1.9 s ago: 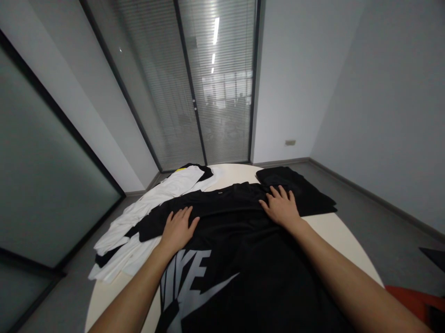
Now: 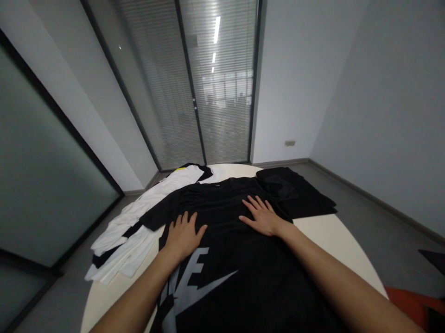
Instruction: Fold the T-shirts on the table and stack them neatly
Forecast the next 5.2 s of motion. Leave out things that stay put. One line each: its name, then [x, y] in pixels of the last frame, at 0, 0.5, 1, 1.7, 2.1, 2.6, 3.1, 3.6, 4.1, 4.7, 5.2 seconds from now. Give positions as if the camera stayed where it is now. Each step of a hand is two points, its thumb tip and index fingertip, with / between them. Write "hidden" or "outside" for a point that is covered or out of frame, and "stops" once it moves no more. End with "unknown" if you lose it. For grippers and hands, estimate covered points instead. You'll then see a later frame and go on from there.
black Nike T-shirt: [233, 252] [233, 243] [228, 237] [231, 240] [231, 240] [232, 239] [235, 238] [233, 240] [233, 250] [229, 246] [230, 255]
left hand: [204, 225]/[195, 213] [208, 217]/[198, 204] [207, 200]/[201, 199] [196, 206]/[193, 203] [204, 205]/[199, 201] [202, 207]/[199, 202] [211, 208]/[208, 199] [206, 212]/[200, 202] [207, 216]/[195, 212] [215, 211]/[209, 199] [221, 224]/[211, 209]
right hand: [239, 217]/[243, 201] [237, 210]/[242, 196] [234, 202]/[240, 191] [238, 204]/[241, 197] [240, 205]/[241, 197] [238, 207]/[242, 196] [241, 204]/[243, 194] [241, 206]/[244, 195] [238, 218]/[245, 202] [230, 213]/[240, 198] [229, 218]/[243, 203]

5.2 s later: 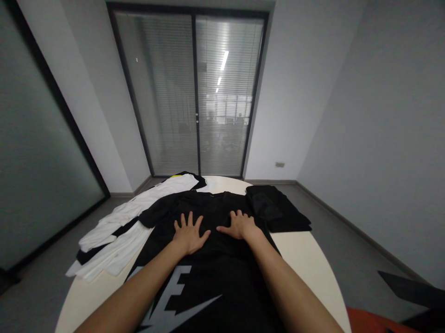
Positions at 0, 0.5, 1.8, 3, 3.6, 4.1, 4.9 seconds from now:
left hand: [209, 231]/[201, 216] [207, 211]/[201, 203] [209, 216]/[201, 206] stops
right hand: [217, 225]/[231, 213] [219, 212]/[228, 203] [219, 215]/[229, 205] [271, 195]/[273, 189] [270, 196]/[277, 189] [267, 199]/[267, 187] [244, 206]/[240, 198]

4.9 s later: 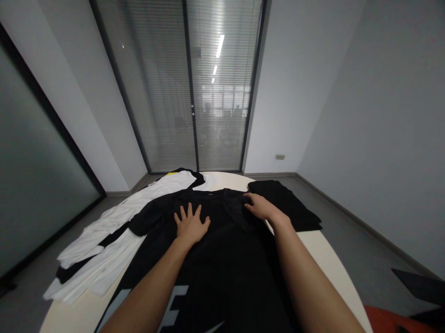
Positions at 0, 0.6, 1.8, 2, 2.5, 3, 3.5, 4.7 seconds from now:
right hand: [247, 205]/[243, 196] [257, 216]/[256, 208] [267, 225]/[261, 223] [248, 229]/[243, 213] [249, 233]/[248, 230] [244, 233]/[240, 219] [256, 220]/[254, 212] [243, 225]/[246, 211]

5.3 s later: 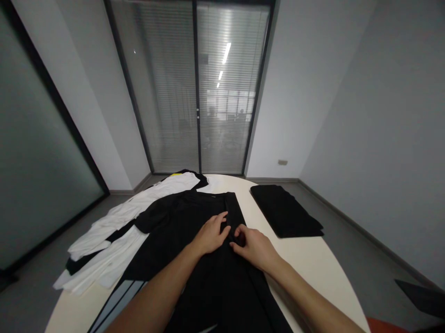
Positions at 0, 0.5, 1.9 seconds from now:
left hand: [228, 226]/[228, 213] [228, 227]/[227, 214] [219, 224]/[223, 216]
right hand: [234, 244]/[236, 237] [228, 251]/[227, 242] [233, 247]/[225, 236]

